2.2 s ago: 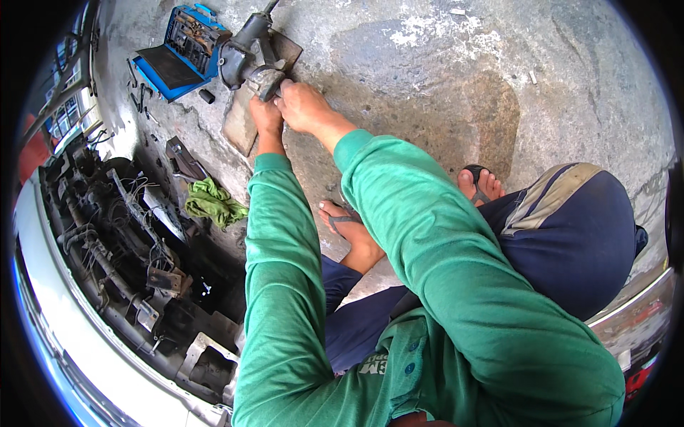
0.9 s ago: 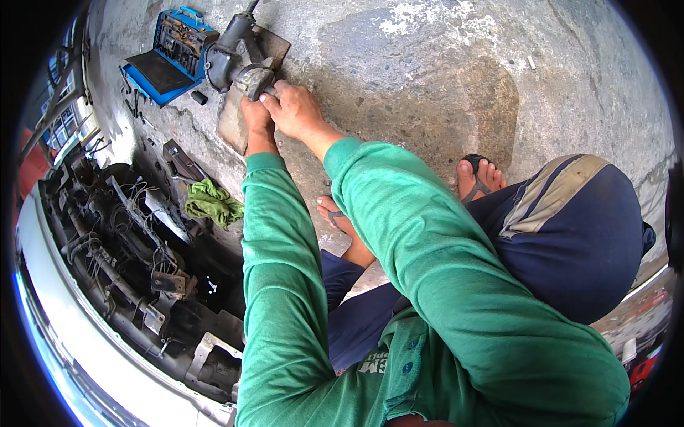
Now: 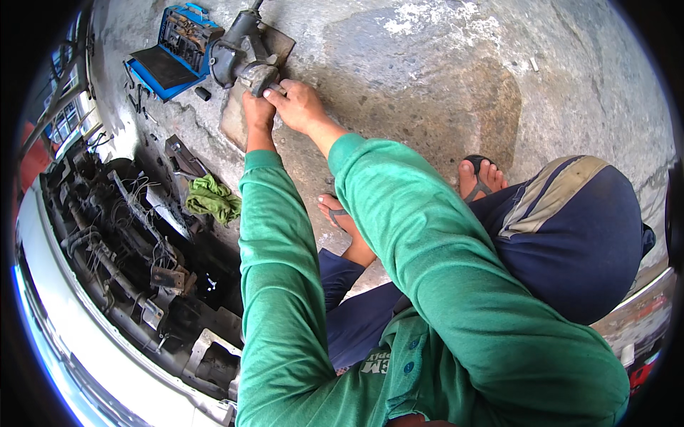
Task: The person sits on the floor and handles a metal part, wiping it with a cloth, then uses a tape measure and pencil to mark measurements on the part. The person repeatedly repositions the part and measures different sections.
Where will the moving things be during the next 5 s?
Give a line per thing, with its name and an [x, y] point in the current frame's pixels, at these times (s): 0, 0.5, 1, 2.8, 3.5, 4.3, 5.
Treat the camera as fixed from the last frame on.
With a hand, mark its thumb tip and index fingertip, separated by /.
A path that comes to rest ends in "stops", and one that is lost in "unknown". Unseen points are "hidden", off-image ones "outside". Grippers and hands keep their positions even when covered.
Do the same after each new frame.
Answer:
left hand: [270, 86]/[269, 78] [269, 89]/[267, 79] [266, 89]/[262, 78] [280, 81]/[277, 73] [278, 81]/[276, 71] [288, 71]/[286, 66] [280, 73]/[278, 63]
right hand: [263, 94]/[277, 93] [266, 93]/[277, 91] [263, 93]/[274, 92] [281, 89]/[290, 89] [280, 86]/[289, 90] [284, 77]/[292, 81] [280, 76]/[292, 82]

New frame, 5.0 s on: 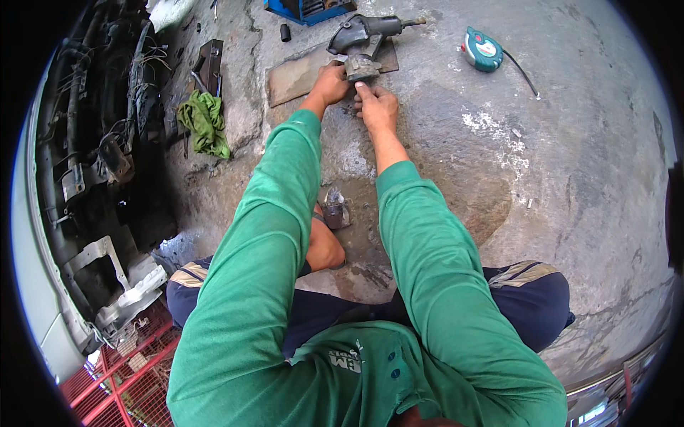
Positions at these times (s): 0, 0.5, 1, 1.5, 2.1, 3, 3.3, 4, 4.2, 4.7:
dark metal gearbox part: [360, 38] [353, 50] stops
teal tape measure: [482, 50] [473, 38] [488, 50] [319, 1] outside [179, 108] [197, 140] [186, 144] [196, 149] [193, 149]
green cloth: [203, 123] [203, 123] [203, 123] [203, 123] [203, 123] [203, 123] [203, 123] [225, 67] [209, 77] [205, 89]
left hand: [351, 80]/[355, 71] [304, 76]/[306, 60] [294, 67]/[297, 61] outside outside [168, 108]/[201, 83] [208, 142]/[197, 134] [188, 147]/[188, 137] [198, 140]/[204, 141] [198, 141]/[201, 136]
right hand: [359, 84]/[359, 95] [459, 46]/[476, 28] [469, 36]/[490, 33] [171, 86]/[215, 31] [328, 145]/[376, 159] unknown

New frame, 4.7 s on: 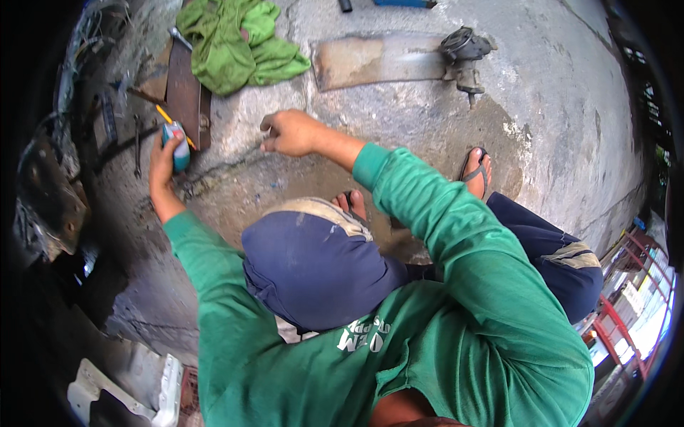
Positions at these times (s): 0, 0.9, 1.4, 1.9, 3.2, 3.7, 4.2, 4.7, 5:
teal tape measure: [175, 145] [283, 130] [376, 106] [368, 123] [362, 69] [351, 65] stops
yellow pencil: [173, 125] [298, 108] [419, 70] [520, 52] [430, 100] [413, 96] stops
left hand: [183, 131]/[176, 125] [277, 146]/[279, 98] [383, 119]/[385, 89] [388, 120]/[395, 116] [372, 48]/[375, 43] [370, 34]/[369, 34] [375, 36]/[375, 34] [376, 35]/[375, 34] [382, 34]/[377, 35]
right hand: [268, 147]/[270, 128] [299, 93]/[292, 96] [394, 95]/[396, 96] [498, 56]/[494, 67] [420, 120]/[426, 117] [408, 117]/[414, 118] stops

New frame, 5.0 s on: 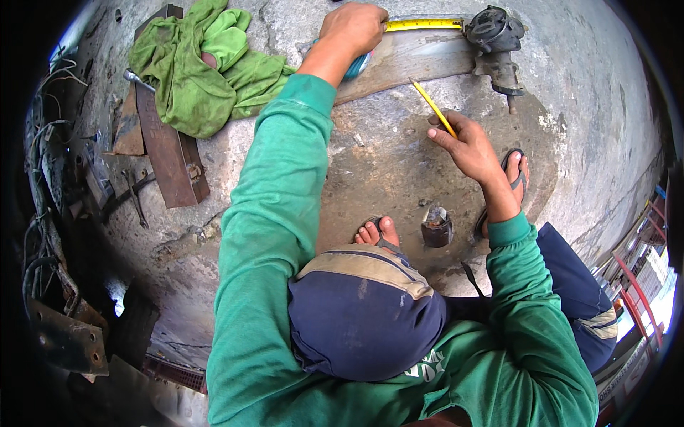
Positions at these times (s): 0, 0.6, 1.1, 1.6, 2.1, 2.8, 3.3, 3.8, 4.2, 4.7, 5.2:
teal tape measure: [356, 64] [360, 67] [362, 66] [382, 63] stops
yellow pencil: [435, 109] [439, 112] [433, 106] [443, 108] [443, 105] [437, 110] [437, 111] [434, 109] [437, 109] [448, 104] [501, 98]
left hand: [382, 23]/[377, 23] [376, 24]/[377, 25] [374, 26]/[376, 26] [389, 21]/[391, 22] [391, 23]/[391, 23] [396, 27]/[393, 25] stops
right hand: [429, 131]/[435, 126] [434, 134]/[439, 127] [428, 130]/[433, 123] [438, 129]/[443, 124] [437, 126]/[443, 122] [430, 129]/[437, 125] [430, 131]/[435, 127] [426, 129]/[433, 126] [430, 128]/[436, 125] [441, 121]/[444, 125] [479, 90]/[473, 96]

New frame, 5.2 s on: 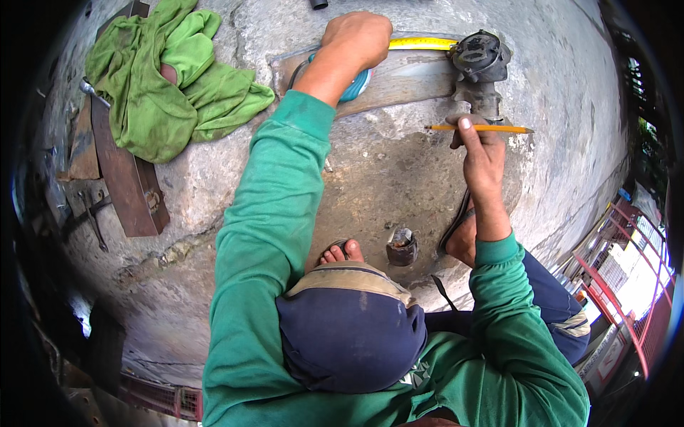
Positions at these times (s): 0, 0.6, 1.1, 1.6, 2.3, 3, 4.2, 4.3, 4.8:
teal tape measure: [355, 84] [352, 84] [345, 87] [345, 91] [353, 91] [358, 89] [340, 92] stops
yellow pencil: [479, 128] [551, 53] [508, 15] [486, 14] [488, 20] [479, 19] [466, 17] stops
right hand: [459, 119]/[450, 122] [566, 84]/[526, 50] [499, 14]/[495, 13] [473, 15]/[469, 15] [477, 20]/[473, 16] [469, 18]/[466, 17] [457, 21]/[453, 20] [456, 21]/[453, 19] [451, 23]/[450, 22]

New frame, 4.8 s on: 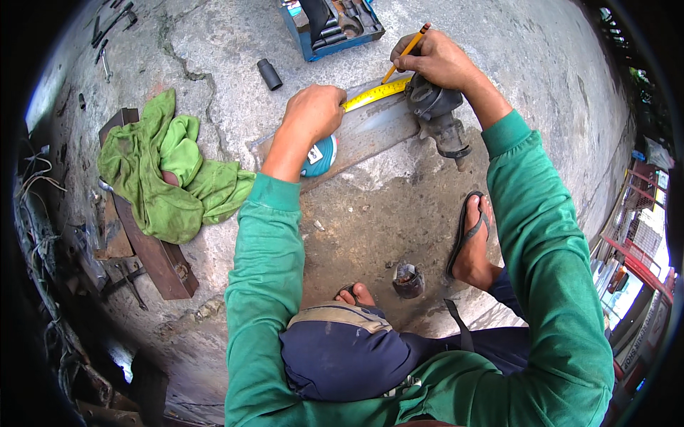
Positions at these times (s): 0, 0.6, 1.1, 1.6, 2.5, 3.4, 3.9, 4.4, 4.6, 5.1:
teal tape measure: [317, 156] [317, 157] [318, 155] [317, 155] [317, 154] [321, 149] [319, 148] [319, 143] [313, 147] [296, 155]
yellow pencil: [406, 52] [404, 51] [405, 52] [405, 52] [426, 38] [465, 146] [470, 159] [607, 146] [621, 206] [570, 265]
left hand: [335, 109]/[340, 104] [339, 111]/[338, 104] [340, 111]/[339, 103] [337, 110]/[339, 104] [335, 108]/[340, 103] [338, 104]/[343, 99] [337, 105]/[342, 99] [335, 104]/[337, 98] [336, 100]/[329, 94] [281, 109]/[282, 107]
right hand: [397, 62]/[398, 60] [395, 60]/[395, 57] [395, 60]/[396, 58] [396, 60]/[398, 58] [411, 44]/[413, 39] [460, 146]/[459, 136] [465, 161]/[464, 148] [603, 156]/[599, 139] [619, 213]/[618, 200] [572, 266]/[569, 266]

